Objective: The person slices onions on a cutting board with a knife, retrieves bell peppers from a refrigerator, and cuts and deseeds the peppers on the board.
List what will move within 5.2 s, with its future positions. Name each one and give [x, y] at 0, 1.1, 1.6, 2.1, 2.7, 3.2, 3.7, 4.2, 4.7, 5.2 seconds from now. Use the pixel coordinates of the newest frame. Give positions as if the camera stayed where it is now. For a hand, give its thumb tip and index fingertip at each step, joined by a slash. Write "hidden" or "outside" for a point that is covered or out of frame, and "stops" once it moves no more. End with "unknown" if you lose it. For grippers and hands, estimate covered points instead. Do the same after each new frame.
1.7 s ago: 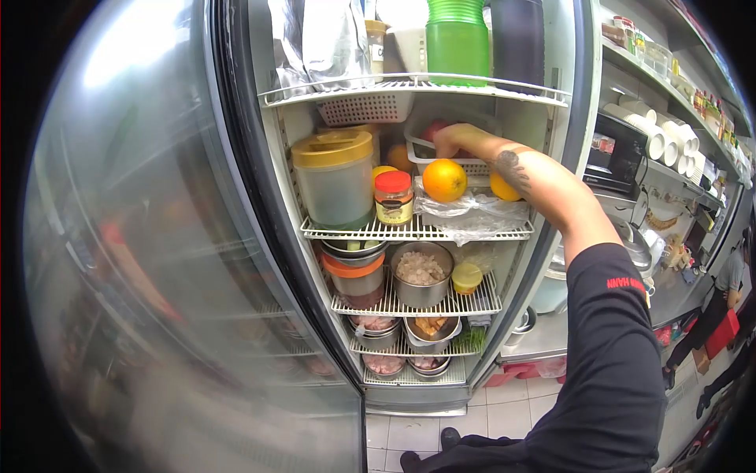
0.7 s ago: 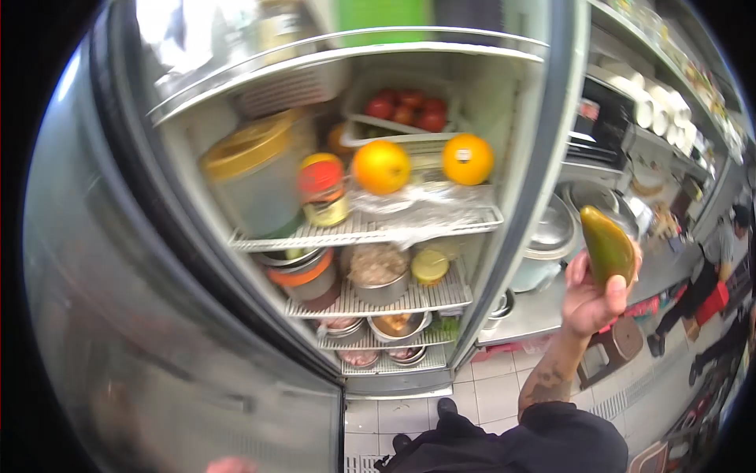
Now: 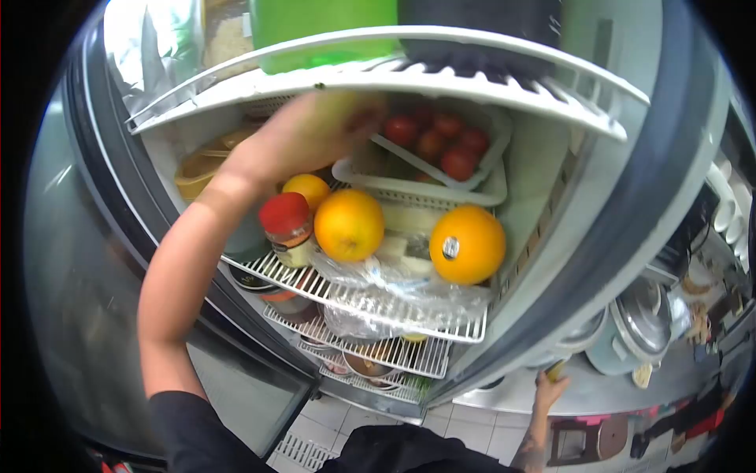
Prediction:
yellow-green pepper: [554, 371] [510, 385] stops
red-green pepper: hidden hidden hidden hidden hidden hidden [408, 171] [456, 463] [495, 454] [558, 419]
white basket of tomatoes: [439, 140] [452, 107] [454, 109] hidden hidden [468, 109] [468, 103] [462, 133] [451, 158] [442, 146]
left hand: [370, 127]/[370, 119] [444, 85]/[449, 66] [443, 82]/[448, 63] [441, 85]/[444, 66] [442, 86]/[445, 68] [441, 88]/[443, 69] [440, 102]/[444, 84] [451, 133]/[464, 117] [399, 170]/[407, 163] [414, 144]/[423, 138]
right hand: [542, 372]/[556, 375] [435, 293]/[434, 253] [406, 196]/[422, 181] [408, 147]/[416, 145] [430, 134]/[435, 127] [380, 174]/[397, 155] [406, 157]/[409, 155] [443, 462]/[460, 449] [485, 455]/[496, 453] [551, 420]/[558, 417]

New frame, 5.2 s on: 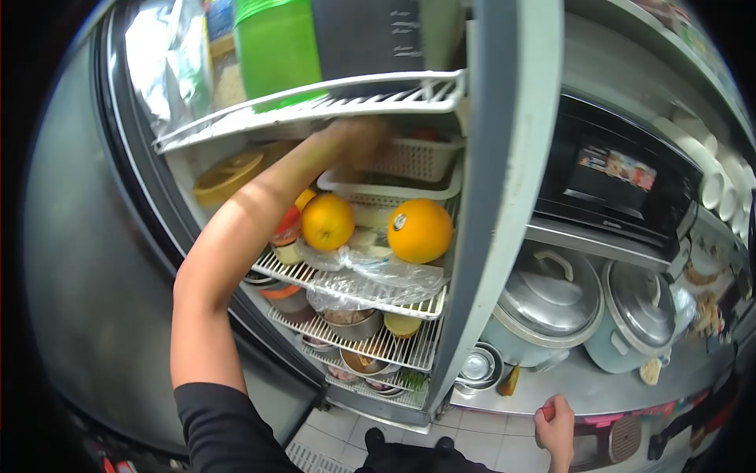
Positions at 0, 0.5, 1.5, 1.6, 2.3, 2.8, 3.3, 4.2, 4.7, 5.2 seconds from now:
yellow-green pepper: [509, 382] [509, 382] [519, 408] [523, 419] outside hidden hidden hidden hidden hidden
red-green pepper: [548, 410] [525, 404] [511, 397] [499, 412] outside outside hidden hidden hidden hidden
white basket of tomatoes: [408, 155] [417, 119] hidden hidden hidden hidden hidden hidden hidden hidden
left hand: [384, 155]/[393, 150] [401, 109]/[407, 92] [249, 394]/[242, 378] [268, 459]/[268, 455] outside unknown
right hand: [540, 412]/[548, 409] [517, 401]/[525, 398] [511, 387]/[510, 389] [509, 400]/[510, 402] outside unknown

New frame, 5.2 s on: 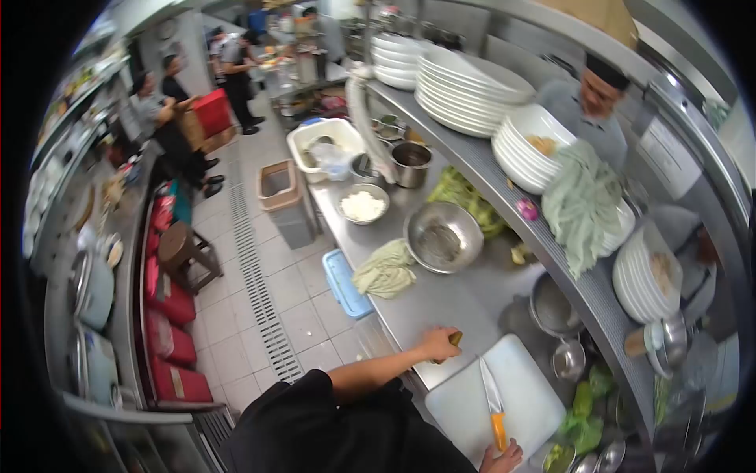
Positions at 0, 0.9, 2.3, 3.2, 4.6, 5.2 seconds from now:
yellow-green pepper: [454, 341] [491, 423] [505, 422] [507, 425] [510, 428] [493, 420]
red-green pepper: [456, 350] [438, 326] stops
orange-handled knife: [494, 406] [499, 451] [504, 444] [504, 448] [499, 422] [504, 448]
left hand: [458, 352]/[458, 333] [510, 414]/[496, 399] [498, 420]/[505, 418] [500, 424]/[508, 421] [506, 426]/[509, 421] [497, 417]/[499, 406]
right hand: [494, 446]/[514, 440] outside/[498, 470] [499, 467]/[506, 466] [499, 471]/[505, 469] [493, 449]/[499, 446] outside/[503, 472]

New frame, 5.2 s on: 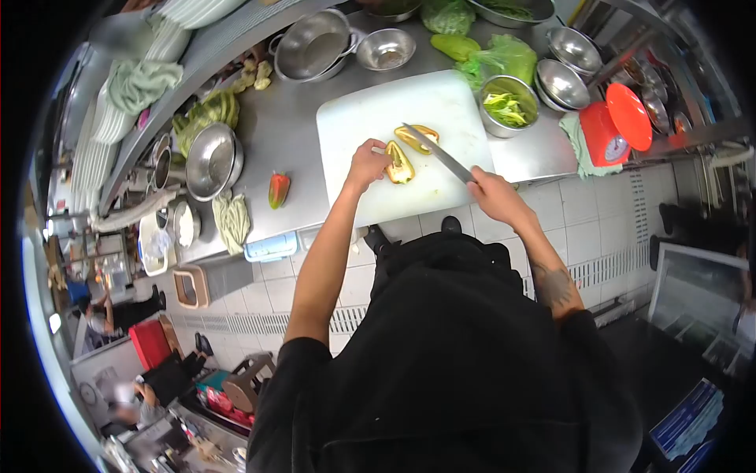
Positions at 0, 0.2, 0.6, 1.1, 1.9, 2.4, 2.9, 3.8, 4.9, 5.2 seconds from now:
yellow-green pepper: [398, 163] [380, 166] [391, 159] [386, 161] [390, 157] [373, 165] [369, 172] [359, 172] stops
orange-handled knife: [449, 162] [460, 179] [450, 182] [441, 188] [436, 202] [426, 183] [418, 180] [409, 182] [416, 200] [415, 203]
left hand: [391, 158]/[385, 150] [374, 159]/[374, 154] [394, 173]/[381, 161] [387, 168]/[377, 162] [389, 167]/[378, 158] [370, 154]/[373, 142] [357, 161]/[360, 156] [348, 163]/[348, 155] stops
right hand: [470, 187]/[473, 179] [480, 203]/[475, 179] [470, 202]/[458, 171] [454, 198]/[441, 172] [452, 214]/[435, 188] [457, 196]/[431, 176] [458, 195]/[427, 173] [437, 191]/[413, 172] [428, 207]/[411, 187] [422, 210]/[409, 190]

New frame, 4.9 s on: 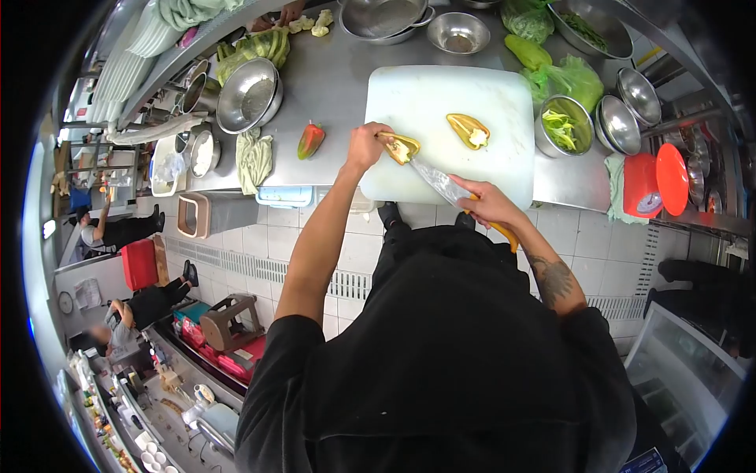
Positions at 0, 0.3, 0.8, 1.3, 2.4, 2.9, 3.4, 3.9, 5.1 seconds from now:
yellow-green pepper half: [469, 131] [469, 131] [469, 131] [469, 131] [469, 131] [469, 131] [469, 131] [469, 131] [488, 136]
orange-handled knife: [451, 192] [449, 195] [446, 191] [453, 177] [448, 193] [444, 204] [446, 204] [446, 201] [522, 186]
left hand: [391, 138]/[390, 132] [390, 137]/[390, 130] [382, 151]/[376, 150] [388, 150]/[382, 152] [389, 150]/[382, 154] [387, 154]/[380, 157] [395, 158]/[389, 154] [419, 121]/[416, 112] [482, 120]/[484, 116]
right hand: [461, 202]/[450, 177] [455, 204]/[446, 179] [456, 200]/[445, 173] [466, 192]/[454, 164] [458, 204]/[448, 178] [456, 216]/[444, 191] [453, 215]/[442, 188] [458, 218]/[447, 189] [536, 209]/[532, 182]

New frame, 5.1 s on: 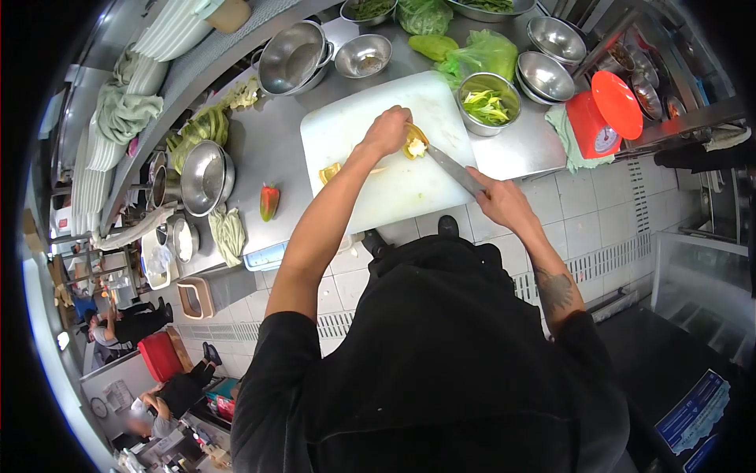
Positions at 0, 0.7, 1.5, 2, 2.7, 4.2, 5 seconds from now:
yellow-green pepper half: [415, 142] [404, 139] [394, 145] [392, 144] [398, 145] [397, 142] [376, 125]
orange-handled knife: [462, 176] [448, 188] [445, 188] [440, 186] [448, 180] [441, 174] [446, 193]
left hand: [405, 129]/[407, 125] [393, 132]/[391, 126] [382, 145]/[374, 139] [379, 148]/[370, 143] [387, 141]/[384, 143] [373, 174]/[368, 174] [363, 133]/[365, 121]
right hand: [483, 193]/[470, 168] [457, 200]/[451, 178] [452, 199]/[445, 176] [446, 195]/[438, 171] [459, 190]/[450, 167] [454, 194]/[447, 169] [455, 224]/[461, 196]

